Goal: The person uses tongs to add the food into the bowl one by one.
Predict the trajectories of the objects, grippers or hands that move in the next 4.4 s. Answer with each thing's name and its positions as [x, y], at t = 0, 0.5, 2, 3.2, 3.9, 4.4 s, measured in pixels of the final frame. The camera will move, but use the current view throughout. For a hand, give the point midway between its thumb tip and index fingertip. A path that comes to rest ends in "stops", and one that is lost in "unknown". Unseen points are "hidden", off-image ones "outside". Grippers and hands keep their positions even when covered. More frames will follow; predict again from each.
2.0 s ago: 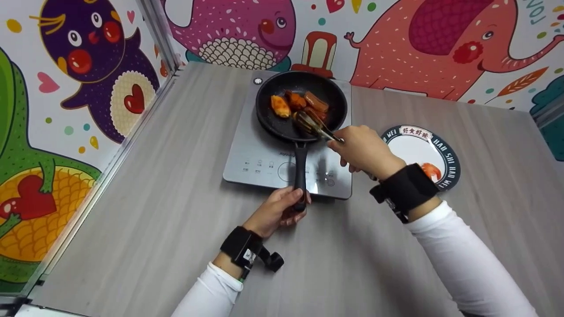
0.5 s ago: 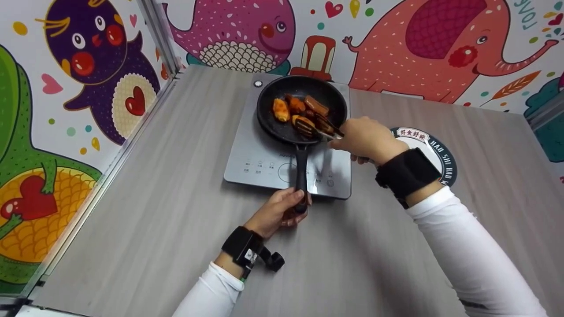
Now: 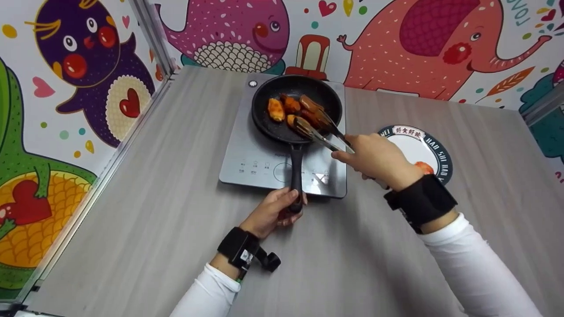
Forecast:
metal tongs: [336, 142] [336, 147] [339, 165] [340, 165] [351, 157] [364, 153]
right hand: [337, 156] [334, 159] [336, 165] [335, 174] [344, 167] [358, 158]

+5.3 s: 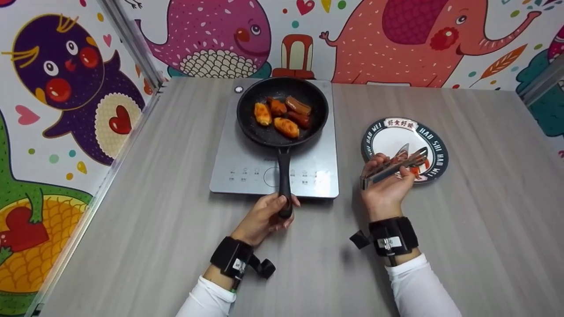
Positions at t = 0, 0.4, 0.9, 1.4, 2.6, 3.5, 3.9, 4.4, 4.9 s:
metal tongs: [393, 168] [397, 170] [398, 166] [393, 165] [348, 158] [321, 170] [316, 172] stops
red shrimp: [418, 165] [418, 165] [415, 159] [408, 151] [366, 112] [324, 118] [315, 121] stops
right hand: [396, 163] [400, 168] [398, 168] [389, 164] [341, 167] [314, 177] [309, 180] stops

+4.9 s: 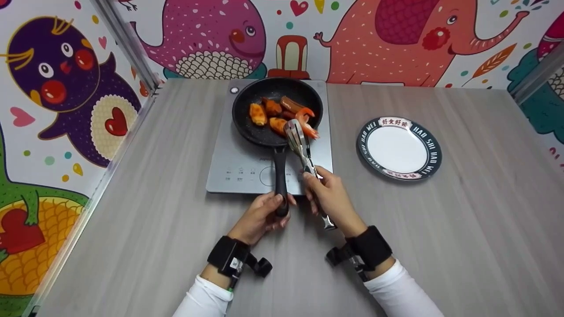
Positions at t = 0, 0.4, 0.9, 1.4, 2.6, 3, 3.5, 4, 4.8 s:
metal tongs: [309, 172] [310, 171] [310, 171] [307, 153] [282, 132] [278, 131] [301, 137] [349, 164] [364, 196]
red shrimp: [306, 122] [304, 123] [305, 126] [287, 119] [264, 130] stops
right hand: [303, 181] [302, 181] [303, 181] [305, 168] [298, 147] [293, 149] [311, 144] [347, 166] [367, 195]

